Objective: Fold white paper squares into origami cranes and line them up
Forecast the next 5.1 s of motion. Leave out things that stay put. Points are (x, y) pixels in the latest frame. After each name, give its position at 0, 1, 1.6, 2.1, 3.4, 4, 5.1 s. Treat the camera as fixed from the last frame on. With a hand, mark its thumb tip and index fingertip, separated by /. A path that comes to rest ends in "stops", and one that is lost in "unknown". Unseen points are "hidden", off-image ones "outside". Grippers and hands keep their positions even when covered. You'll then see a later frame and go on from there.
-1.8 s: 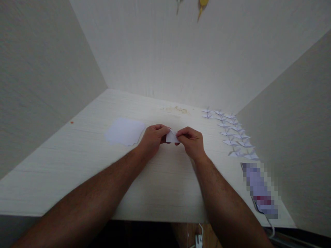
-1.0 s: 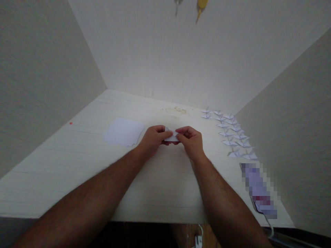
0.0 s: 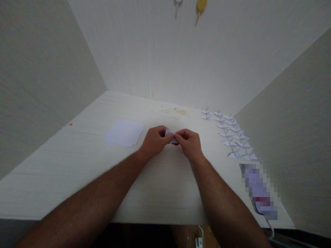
small folded white paper: (172, 136) (172, 137) (171, 136) (170, 136) (170, 137) (170, 138) (172, 144)

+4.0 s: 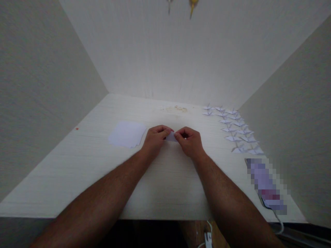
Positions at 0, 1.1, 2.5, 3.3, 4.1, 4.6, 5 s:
left hand: (172, 129)/(172, 132) (174, 137)/(172, 138) (175, 140)/(173, 140) (176, 138)/(173, 140) (174, 131)/(170, 132) stops

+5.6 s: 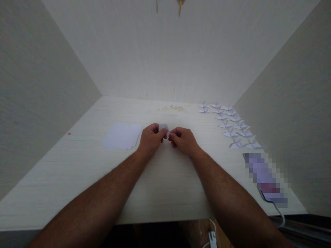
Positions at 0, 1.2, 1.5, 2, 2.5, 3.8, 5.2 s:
small folded white paper: (164, 130) (169, 134) (170, 134) (170, 134) (170, 134) (166, 129) (165, 132)
left hand: (168, 129)/(165, 133) (174, 133)/(167, 138) (174, 134)/(168, 139) (174, 134)/(169, 138) (175, 135)/(170, 139) (169, 130)/(164, 134) (174, 134)/(168, 136)
right hand: (170, 134)/(170, 138) (172, 132)/(174, 135) (172, 132)/(174, 135) (171, 133)/(173, 134) (173, 132)/(174, 135) (169, 134)/(170, 139) (165, 141)/(168, 149)

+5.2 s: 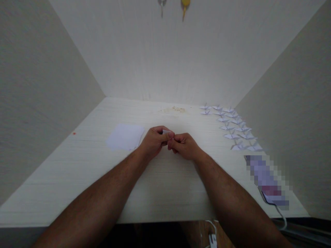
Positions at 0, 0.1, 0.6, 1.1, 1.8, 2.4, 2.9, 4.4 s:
left hand: (176, 134)/(170, 137) (176, 133)/(172, 136) (176, 131)/(171, 147) (174, 133)/(167, 147) (173, 131)/(164, 144) (173, 131)/(167, 139) (171, 133)/(170, 129) (172, 132)/(169, 131)
right hand: (167, 141)/(170, 150) (167, 141)/(169, 150) (170, 140)/(171, 149) (172, 139)/(172, 148) (173, 133)/(173, 146) (172, 131)/(175, 140) (174, 133)/(174, 130) (174, 134)/(174, 131)

